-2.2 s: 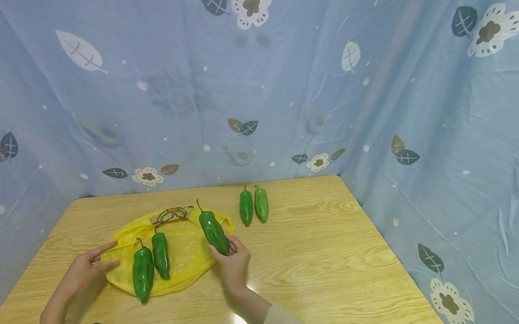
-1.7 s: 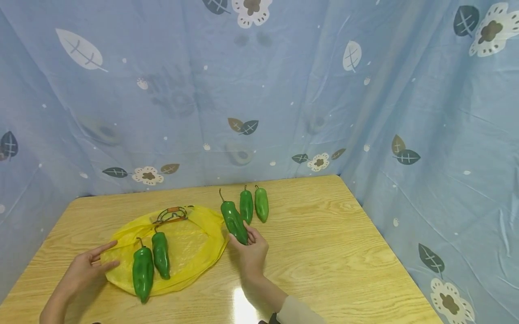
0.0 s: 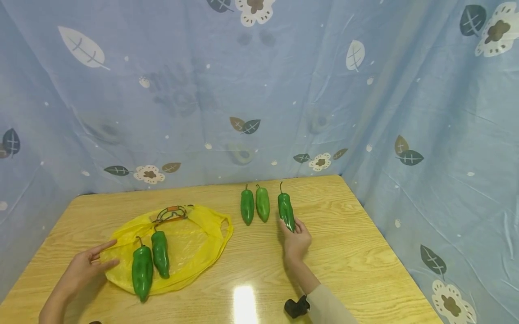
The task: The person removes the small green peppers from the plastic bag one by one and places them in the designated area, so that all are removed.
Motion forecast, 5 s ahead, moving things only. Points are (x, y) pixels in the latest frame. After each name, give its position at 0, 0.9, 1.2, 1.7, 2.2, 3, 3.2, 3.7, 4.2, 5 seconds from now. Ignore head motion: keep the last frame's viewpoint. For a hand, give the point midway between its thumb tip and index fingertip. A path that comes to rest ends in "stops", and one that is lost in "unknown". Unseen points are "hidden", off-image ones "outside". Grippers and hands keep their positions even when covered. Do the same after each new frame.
green pepper: (286, 211) (281, 203) stops
right hand: (287, 219) (283, 210) (281, 210) (279, 208) (279, 208) (284, 207) (287, 206) (290, 202) (274, 209) (231, 230)

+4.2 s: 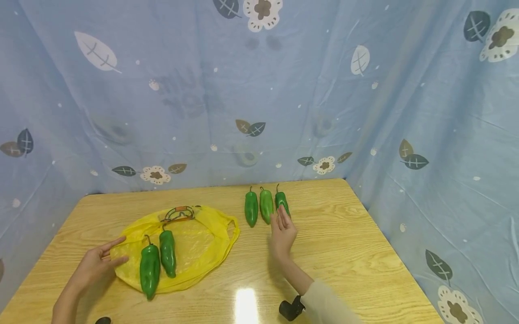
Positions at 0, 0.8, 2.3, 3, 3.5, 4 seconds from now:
right hand: (279, 210) (236, 231) (187, 253) (175, 256) (171, 252) (170, 249)

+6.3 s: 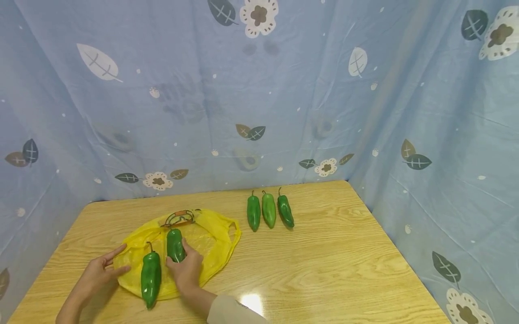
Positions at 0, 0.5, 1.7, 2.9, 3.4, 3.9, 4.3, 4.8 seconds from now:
green pepper: (175, 247) (176, 245) (206, 235) (254, 211) (274, 210) (294, 206) (302, 207) (308, 207)
right hand: (173, 249) (173, 247) (206, 239) (255, 215) (276, 213) (296, 209) (305, 211) (311, 209)

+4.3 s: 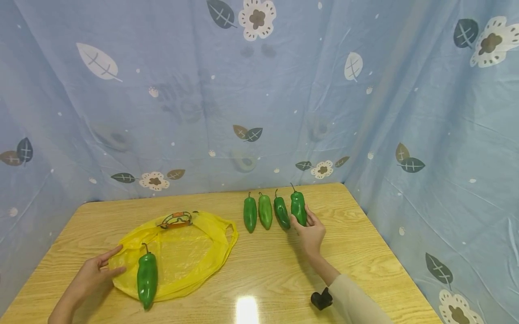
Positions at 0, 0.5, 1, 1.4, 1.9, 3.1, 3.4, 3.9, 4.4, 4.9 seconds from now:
right hand: (301, 212) (307, 211) (305, 206) (304, 205) (299, 210) (298, 209) (298, 209) (309, 206) (307, 214) (284, 224)

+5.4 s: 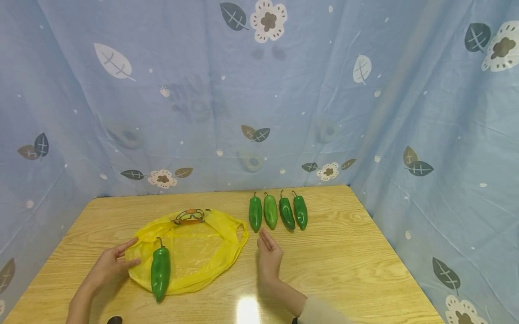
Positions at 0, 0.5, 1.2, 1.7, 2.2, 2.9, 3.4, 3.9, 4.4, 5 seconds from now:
green pepper: (161, 272) (161, 272) (162, 271) (163, 268) (167, 265) (183, 244) (199, 231) (219, 220) (251, 211) (290, 205)
right hand: (262, 235) (218, 242) (162, 265) (158, 270) (165, 266) (182, 245) (198, 234) (219, 223) (252, 214) (293, 207)

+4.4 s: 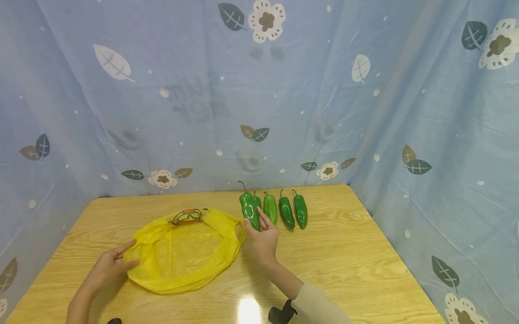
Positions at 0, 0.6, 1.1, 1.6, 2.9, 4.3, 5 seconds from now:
green pepper: (251, 211) (290, 204) (307, 203) (322, 203) (317, 207) stops
left hand: (136, 253) (134, 254) (134, 253) (135, 254) (136, 255) (181, 222) (189, 222)
right hand: (252, 214) (292, 206) (309, 205) (323, 207) (320, 210) (350, 213) unknown

